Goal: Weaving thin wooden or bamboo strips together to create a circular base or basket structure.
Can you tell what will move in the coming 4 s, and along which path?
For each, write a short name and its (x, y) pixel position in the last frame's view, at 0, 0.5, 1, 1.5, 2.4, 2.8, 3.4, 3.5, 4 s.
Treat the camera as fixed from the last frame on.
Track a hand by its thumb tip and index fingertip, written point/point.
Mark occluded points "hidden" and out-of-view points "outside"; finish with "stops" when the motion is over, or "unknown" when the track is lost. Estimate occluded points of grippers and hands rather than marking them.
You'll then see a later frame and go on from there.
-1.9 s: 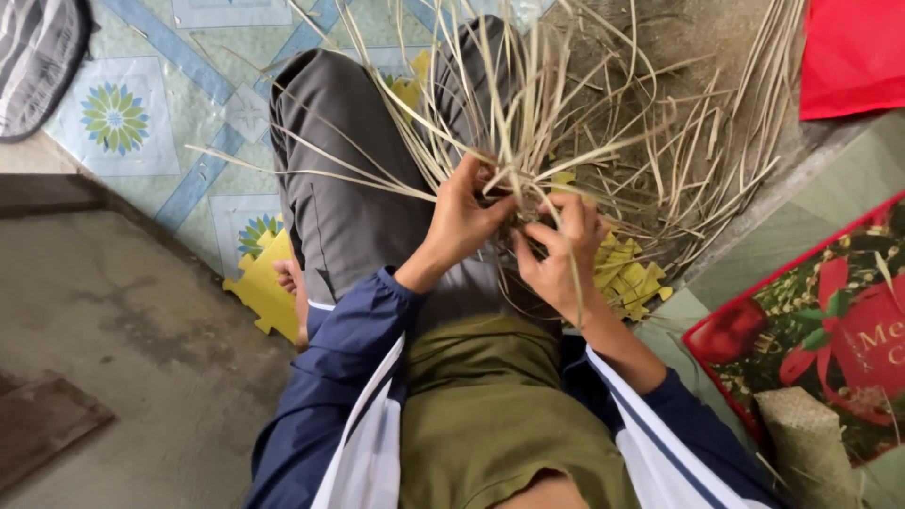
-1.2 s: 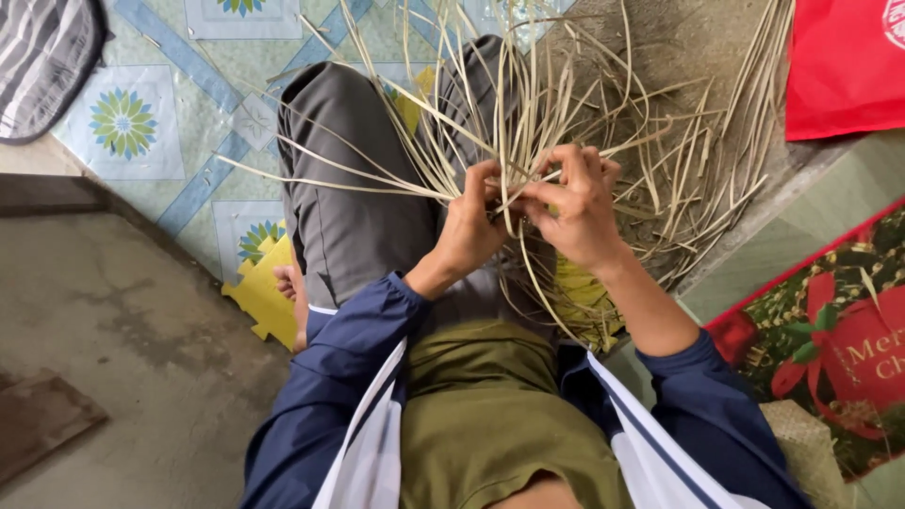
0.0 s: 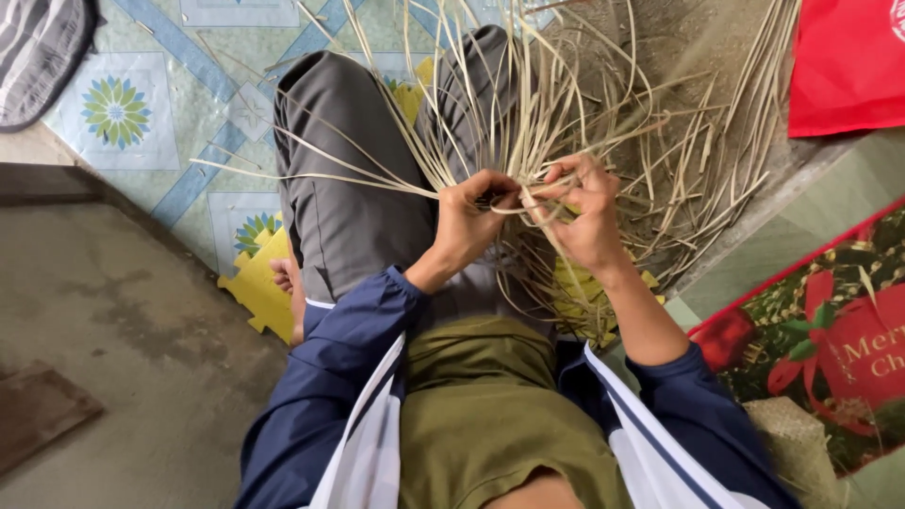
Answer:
left hand: (520, 196)/(518, 188) (521, 210)/(521, 197) (520, 204)/(524, 191) (522, 206)/(521, 189) (510, 198)/(508, 191) (517, 200)/(505, 187) (524, 210)/(512, 184) (525, 212)/(514, 185) (521, 216)/(507, 184)
right hand: (527, 201)/(529, 195) (510, 177)/(517, 138) (844, 131)/(742, 114) (535, 205)/(528, 200) (519, 180)/(524, 179) (527, 205)/(523, 209) (534, 208)/(533, 208) (533, 206)/(533, 207) (610, 147)/(633, 121)

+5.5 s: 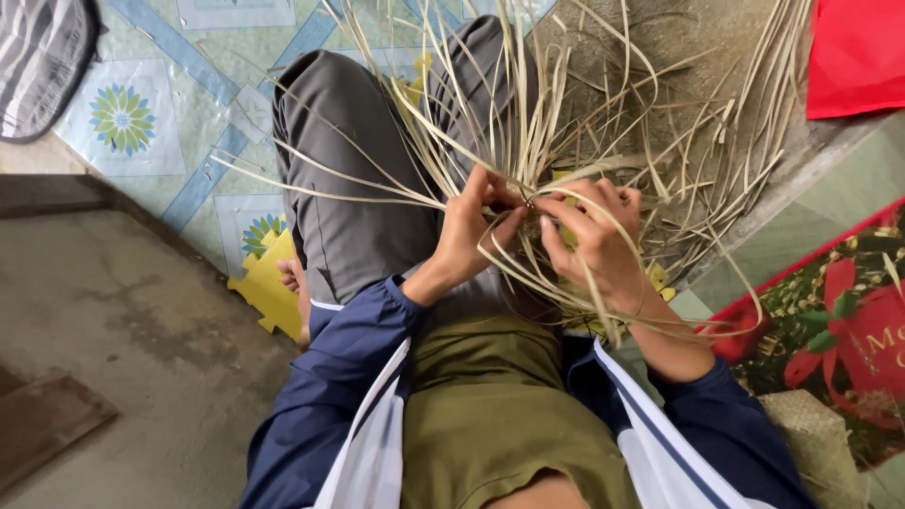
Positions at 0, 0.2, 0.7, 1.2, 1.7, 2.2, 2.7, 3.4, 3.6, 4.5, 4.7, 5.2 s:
partly woven basket with long loose strips: (520, 202) (521, 200) (524, 203) (521, 201) (517, 199) (514, 196) (520, 160) (536, 144) (533, 149) (538, 143) (543, 146) (524, 150)
left hand: (525, 212)/(506, 194) (528, 212)/(512, 205) (525, 211)/(525, 202) (522, 210)/(523, 199) (520, 204)/(518, 194) (512, 196)/(500, 179) (516, 143)/(496, 131) (529, 122)/(514, 108) (528, 117)/(511, 106) (548, 158)/(538, 139) (544, 158)/(531, 142) (514, 131)/(508, 127)
right hand: (540, 218)/(536, 204) (540, 207)/(535, 198) (546, 195)/(547, 192) (539, 198)/(535, 190) (525, 186)/(534, 184) (519, 201)/(532, 209) (503, 245)/(519, 237) (798, 436)/(772, 270) outside (555, 149)/(551, 126) (557, 155)/(546, 138) (552, 154)/(546, 140)

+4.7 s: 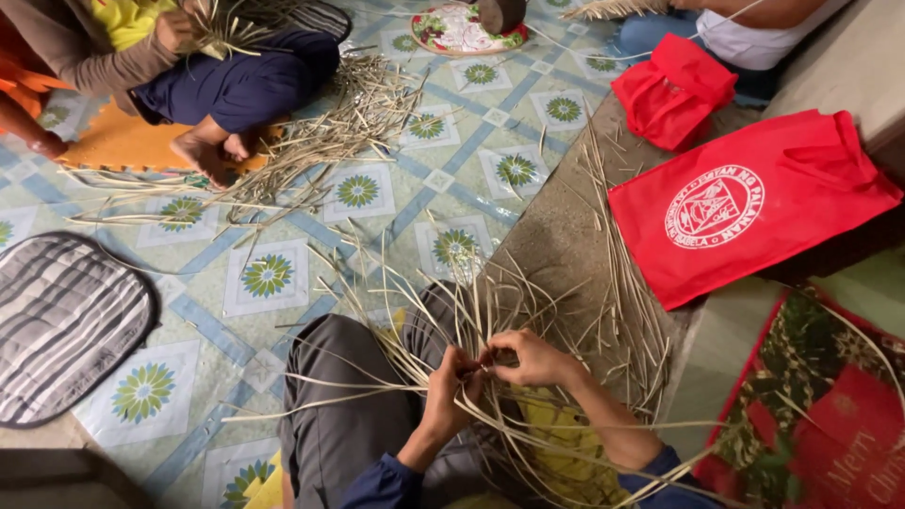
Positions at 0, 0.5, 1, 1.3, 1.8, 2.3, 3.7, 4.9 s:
partly woven basket with long loose strips: (478, 368) (467, 374) (461, 415) (474, 397) (456, 366) (409, 330) (472, 401) (474, 409)
left hand: (479, 375)/(467, 365) (456, 361)/(451, 359) (270, 361)/(230, 369) (476, 398)/(467, 394) (461, 362)/(451, 381) (391, 315)/(393, 326) (468, 409)/(472, 412) (473, 416)/(473, 416)
right hand: (490, 373)/(480, 363) (489, 375)/(482, 366) (479, 404)/(479, 396) (482, 400)/(479, 392) (438, 450)/(495, 365) (534, 353)/(524, 330) (485, 414)/(479, 405) (499, 312)/(522, 293)

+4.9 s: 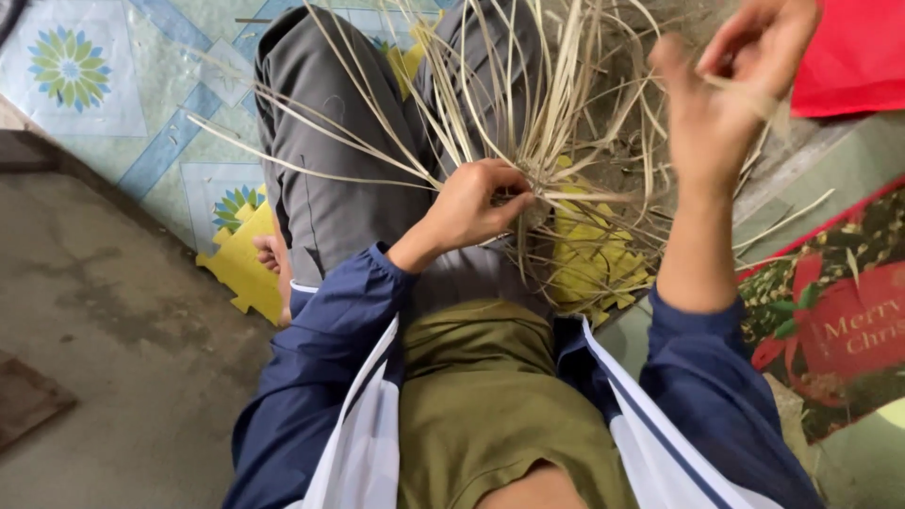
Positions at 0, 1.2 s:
left hand: (526, 201)/(524, 199) (534, 198)/(533, 181)
right hand: (638, 59)/(700, 30) (539, 196)/(536, 184)

